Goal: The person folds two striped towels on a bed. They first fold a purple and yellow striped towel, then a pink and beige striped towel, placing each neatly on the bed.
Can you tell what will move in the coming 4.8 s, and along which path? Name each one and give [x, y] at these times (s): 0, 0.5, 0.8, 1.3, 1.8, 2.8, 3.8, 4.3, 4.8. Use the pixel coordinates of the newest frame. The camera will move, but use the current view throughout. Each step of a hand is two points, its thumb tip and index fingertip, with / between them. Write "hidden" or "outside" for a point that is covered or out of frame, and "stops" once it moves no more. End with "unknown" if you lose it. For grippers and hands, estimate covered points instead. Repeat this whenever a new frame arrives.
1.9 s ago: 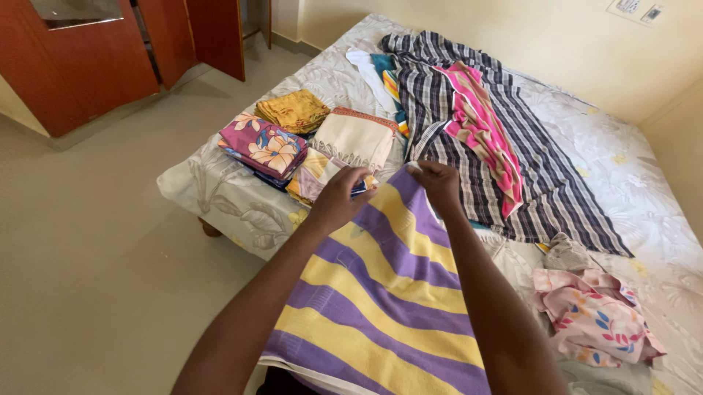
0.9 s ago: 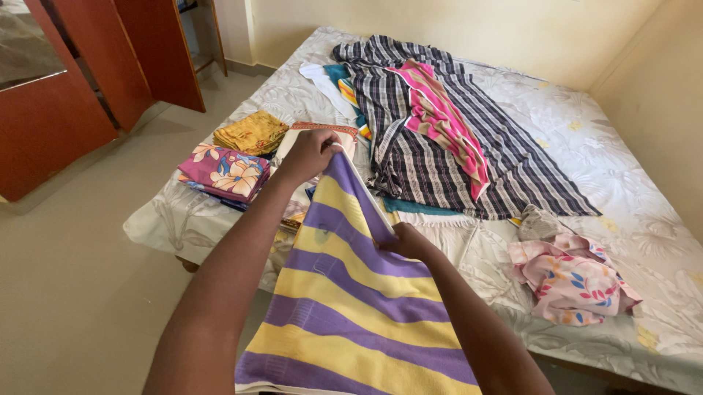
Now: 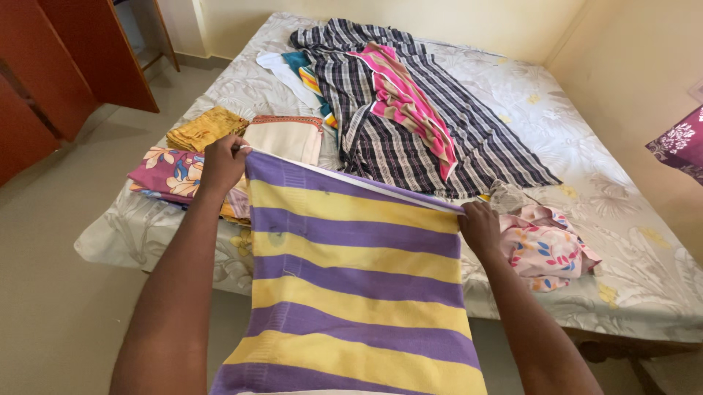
purple and yellow striped towel: [354, 285] [358, 281] [357, 284] [360, 282] [357, 284] [387, 245] [372, 273] [370, 291] [370, 295]
left hand: [249, 148]/[246, 146] [230, 152]/[228, 153] [238, 156]/[235, 156] [243, 161]/[240, 160] [245, 162]/[241, 163] [305, 113]/[305, 112] [281, 188]/[280, 186] [268, 244]/[266, 239] [258, 287]/[258, 280]
right hand: [461, 215]/[464, 210] [486, 208]/[476, 204] [481, 221]/[487, 222] [481, 204]/[482, 201] [475, 215]/[484, 215] [522, 170]/[521, 167] [491, 229]/[486, 226] [490, 283]/[487, 278] [490, 317]/[488, 313]

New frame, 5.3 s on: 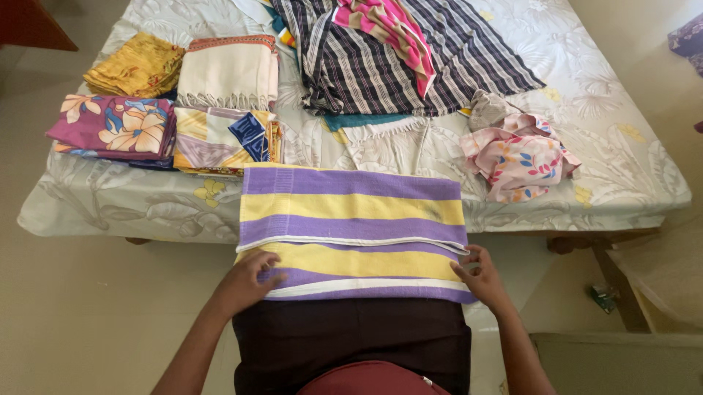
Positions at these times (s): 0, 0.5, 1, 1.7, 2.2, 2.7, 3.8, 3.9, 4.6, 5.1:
purple and yellow striped towel: [354, 233] [351, 238] [350, 241] [349, 236] [351, 249] [350, 257] [351, 259] [353, 258] [355, 252] [361, 232]
left hand: [282, 277]/[275, 260] [288, 320]/[281, 314] [305, 260]/[302, 235] [298, 237]/[296, 231] [275, 249]/[276, 239] [255, 292]/[262, 282] [241, 258]/[233, 257] [244, 239]/[239, 242] [245, 199]/[233, 192] [248, 185]/[246, 179]
right hand: [454, 267]/[464, 250] [456, 318]/[460, 311] [373, 264]/[380, 235] [411, 237]/[408, 225] [445, 245]/[444, 236] [462, 290]/[459, 280] [475, 267]/[458, 273] [468, 252]/[449, 260] [461, 217]/[467, 210] [476, 196]/[488, 189]

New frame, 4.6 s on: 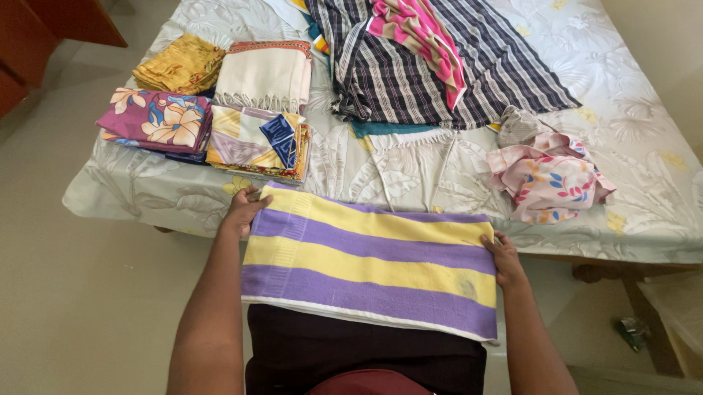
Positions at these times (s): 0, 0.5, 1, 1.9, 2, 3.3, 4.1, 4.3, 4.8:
purple and yellow striped towel: [371, 261] [380, 242] [382, 237] [398, 206] [402, 202] [427, 193] [416, 248] [423, 278] [374, 253]
left hand: [268, 198]/[258, 191] [273, 185]/[272, 179] [297, 175]/[296, 180] [294, 117]/[294, 127] [291, 109]/[290, 121] [256, 101]/[251, 101] [358, 137]/[368, 135] [465, 197]/[463, 188] [411, 213]/[411, 192]
right hand: [482, 236]/[489, 230] [500, 216]/[513, 210] [481, 220]/[483, 223] [532, 194]/[529, 188] [548, 187]/[545, 186] [643, 202]/[639, 192] [550, 217]/[563, 191] [461, 203]/[474, 178] [431, 240]/[431, 224]

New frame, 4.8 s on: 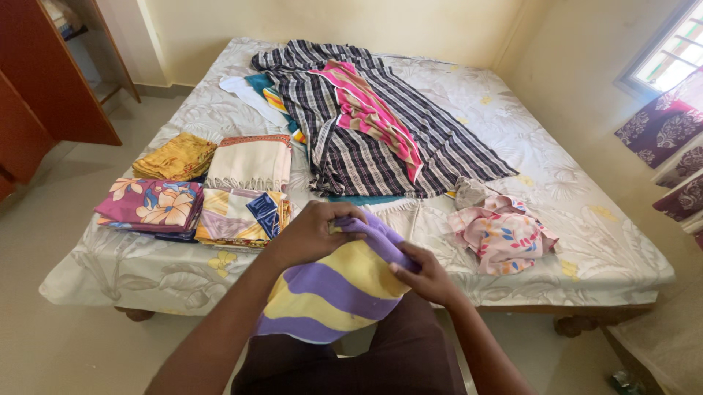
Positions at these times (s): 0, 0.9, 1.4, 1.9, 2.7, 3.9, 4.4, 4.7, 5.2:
purple and yellow striped towel: [343, 280] [382, 273] [375, 257] [375, 168] [360, 231] [372, 251] [341, 248] [339, 254] [337, 263]
left hand: [364, 238]/[363, 224] [330, 203]/[321, 200] [322, 216]/[323, 205] [319, 175]/[325, 165] [323, 258]/[314, 261] [334, 267]/[326, 270] [336, 237]/[329, 238] [321, 237]/[315, 239] [327, 246]/[305, 247]
right hand: [389, 269]/[389, 259] [461, 230]/[470, 221] [439, 231]/[443, 220] [421, 194]/[426, 180] [393, 261]/[403, 263] [404, 264]/[411, 259] [359, 293]/[337, 279] [365, 296]/[360, 262] [347, 280]/[366, 269]

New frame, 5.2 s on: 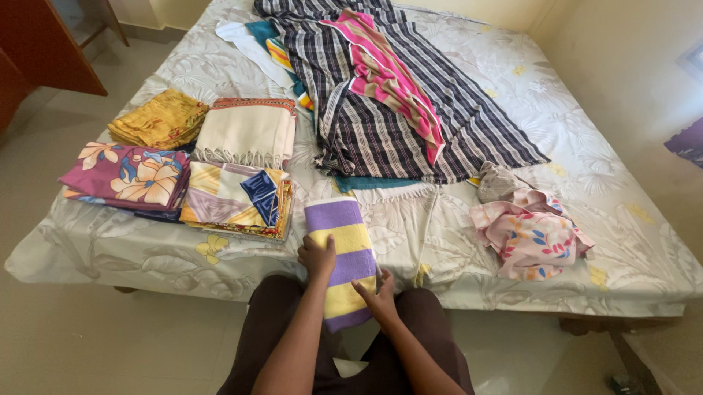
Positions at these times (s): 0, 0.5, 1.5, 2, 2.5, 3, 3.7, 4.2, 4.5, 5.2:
purple and yellow striped towel: [343, 261] [357, 245] [372, 229] [336, 230] [345, 201] [345, 202] [370, 195] [375, 198] [418, 186] [624, 190]
crumpled pink leaf-print cloth: [532, 236] [532, 236] [532, 236] [532, 236] [532, 236] [532, 236] [530, 227] [448, 211] [446, 193] [435, 199]
left hand: [332, 238]/[306, 237] [323, 215]/[323, 215] [318, 214]/[325, 211] [326, 234]/[323, 224] [322, 221]/[319, 216] [338, 223]/[324, 215] [343, 223]/[328, 212] [334, 218]/[338, 212] [367, 201]/[366, 195] [588, 200]/[569, 177]
right hand: [354, 285]/[376, 270] [405, 269]/[389, 262] [409, 265]/[403, 257] [389, 262]/[381, 259] [406, 225]/[411, 212] [385, 244]/[393, 242] [525, 229]/[582, 218] [443, 207]/[469, 193] [442, 188]/[446, 182] [589, 241]/[601, 227]

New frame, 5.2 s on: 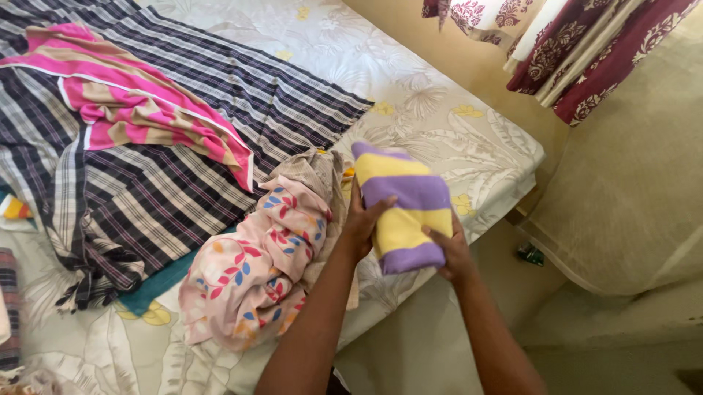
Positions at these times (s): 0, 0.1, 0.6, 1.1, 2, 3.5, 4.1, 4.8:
purple and yellow striped towel: [403, 206] [419, 160] [419, 162] [396, 206] stops
crumpled pink leaf-print cloth: [258, 266] [258, 266] [258, 266] [258, 266] [276, 245] [290, 279] stops
pink and beige striped towel: [137, 99] [137, 99] [137, 99] [137, 99] [137, 99] [125, 153] [141, 249] [129, 302]
left hand: [395, 199]/[370, 167] [410, 167]/[378, 141] [385, 250]/[369, 232] [276, 337]/[241, 324] [300, 299]/[300, 266] [239, 342]/[210, 311] outside outside
right hand: [427, 228]/[434, 199] [447, 194]/[456, 169] [451, 195]/[473, 195] [350, 271]/[388, 251] [285, 284]/[305, 248] [185, 300]/[177, 293] outside outside

